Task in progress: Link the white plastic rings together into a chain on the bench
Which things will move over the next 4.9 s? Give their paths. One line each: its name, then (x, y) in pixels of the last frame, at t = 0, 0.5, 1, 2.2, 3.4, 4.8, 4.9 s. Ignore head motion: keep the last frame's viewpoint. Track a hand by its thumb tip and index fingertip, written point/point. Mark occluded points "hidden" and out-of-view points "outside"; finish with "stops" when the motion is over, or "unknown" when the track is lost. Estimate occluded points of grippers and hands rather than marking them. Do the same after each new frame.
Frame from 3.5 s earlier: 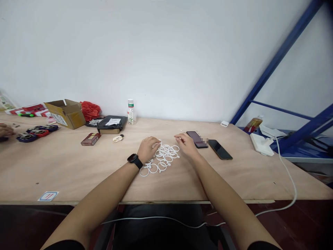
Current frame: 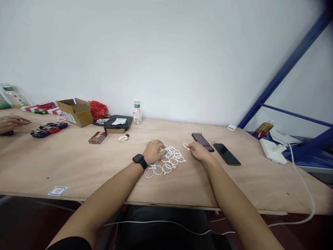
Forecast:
pile of white plastic rings: (170, 159) (170, 159) (170, 159) (168, 149) (167, 137) stops
white plastic ring: (186, 146) (173, 146) (171, 146) hidden hidden hidden hidden
white plastic ring: hidden hidden hidden (168, 161) (167, 156) (170, 154) (168, 151)
left hand: (166, 151)/(165, 149) (170, 150)/(168, 147) (169, 149)/(170, 149) (167, 158)/(162, 141) (165, 157)/(162, 136) (167, 148)/(168, 147) (168, 147)/(169, 150)
right hand: (192, 150)/(187, 148) (176, 147)/(175, 147) (171, 149)/(169, 149) (169, 159)/(170, 139) (168, 154)/(171, 134) (169, 151)/(168, 150) (169, 150)/(167, 149)

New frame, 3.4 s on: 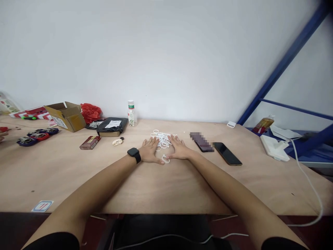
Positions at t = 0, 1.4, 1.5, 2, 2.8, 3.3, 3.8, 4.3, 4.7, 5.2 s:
white plastic ring: (165, 159) (168, 158) (166, 154) (165, 154) (167, 154) (168, 155) (168, 156) (164, 159) (167, 167) (166, 166)
left hand: (163, 160)/(159, 138) (165, 150)/(166, 150) (166, 150)/(166, 152) (166, 149)/(166, 152) (168, 150)/(167, 152) (169, 151)/(168, 154) (169, 153)/(168, 155) (166, 155)/(166, 157) (170, 161)/(169, 157) (168, 150)/(165, 154)
right hand: (166, 156)/(168, 135) (167, 153)/(166, 152) (167, 152)/(164, 152) (165, 152)/(166, 148) (169, 150)/(169, 155) (170, 151)/(170, 155) (170, 152)/(169, 157) (176, 147)/(171, 141) (176, 150)/(171, 147) (170, 151)/(167, 148)

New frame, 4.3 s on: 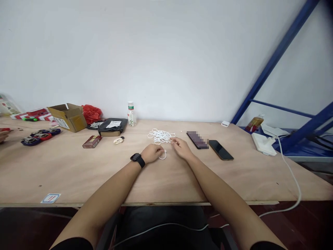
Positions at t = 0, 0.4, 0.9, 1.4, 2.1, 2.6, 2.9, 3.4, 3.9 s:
white plastic ring: (162, 155) (165, 162) stops
white plastic ring: hidden hidden (166, 148) (166, 150) (168, 153) (168, 150) (166, 154) stops
left hand: (165, 151)/(165, 154) (168, 157)/(167, 154) (166, 147)/(164, 151) (166, 148)/(164, 152) (170, 153)/(164, 157) (160, 146)/(159, 143) (160, 147)/(156, 148) (167, 150)/(168, 150) (167, 150)/(167, 150)
right hand: (173, 144)/(169, 139) (174, 147)/(169, 145) (168, 148)/(165, 145) (168, 148)/(165, 150) (171, 150)/(167, 152) (168, 152)/(165, 149) (164, 154)/(163, 153) (169, 145)/(167, 143) (169, 150)/(167, 149)

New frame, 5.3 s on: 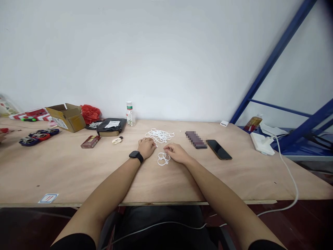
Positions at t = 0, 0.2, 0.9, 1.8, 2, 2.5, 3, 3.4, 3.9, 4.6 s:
white plastic ring: hidden (156, 141) (165, 146) (159, 150) (159, 150) hidden hidden hidden hidden hidden
white plastic ring: hidden hidden hidden hidden hidden (164, 146) (166, 148) (166, 150) (165, 148) (161, 155)
left hand: (157, 146)/(155, 146) (157, 143)/(156, 144) (165, 148)/(164, 150) (155, 145)/(153, 141) (155, 143)/(153, 144) (164, 145)/(163, 147) (166, 148)/(164, 150) (168, 151)/(166, 151) (165, 150)/(164, 145) (157, 148)/(158, 147)

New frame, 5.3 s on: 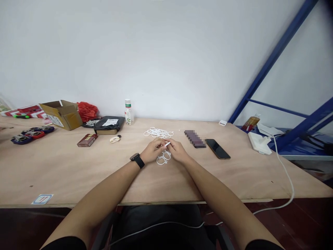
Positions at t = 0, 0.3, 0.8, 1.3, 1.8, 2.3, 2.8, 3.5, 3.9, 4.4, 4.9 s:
white plastic ring: hidden hidden hidden hidden hidden hidden hidden hidden (158, 140) (160, 151) (162, 145)
left hand: (167, 146)/(165, 148) (168, 145)/(166, 148) (163, 151)/(156, 154) (161, 147)/(159, 145) (159, 150)/(158, 149) (160, 151)/(160, 149) (163, 146)/(160, 147) (165, 147)/(161, 149) (159, 141)/(157, 144) (158, 150)/(157, 152) (163, 147)/(163, 145)
right hand: (168, 144)/(162, 141) (170, 142)/(164, 137) (167, 144)/(163, 140) (163, 151)/(159, 150) (165, 149)/(164, 148) (164, 150)/(163, 150) (165, 145)/(162, 144) (167, 147)/(164, 147) (166, 147)/(162, 142) (166, 150)/(164, 147) (163, 146)/(161, 146)

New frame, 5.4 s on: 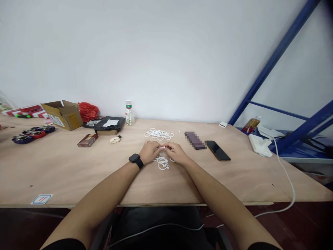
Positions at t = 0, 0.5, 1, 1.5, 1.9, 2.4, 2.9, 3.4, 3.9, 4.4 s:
white plastic ring: (163, 147) (164, 148) (166, 149) (174, 153) (174, 153) hidden hidden hidden hidden hidden
white plastic ring: hidden hidden hidden (171, 135) (169, 140) (165, 147) (166, 148) (166, 151) (165, 148) (168, 145)
left hand: (163, 148)/(161, 150) (164, 149)/(161, 151) (166, 148)/(163, 151) (162, 148)/(160, 149) (163, 149)/(162, 149) (163, 147)/(164, 142) (163, 145)/(163, 145) (164, 147)/(163, 149) stops
right hand: (165, 148)/(161, 147) (166, 149)/(161, 148) (169, 148)/(163, 146) (172, 140)/(169, 135) (171, 141)/(169, 140) (167, 146)/(164, 145) (165, 145)/(162, 145) (166, 147)/(163, 146) (168, 147)/(165, 147) (168, 142)/(165, 141)

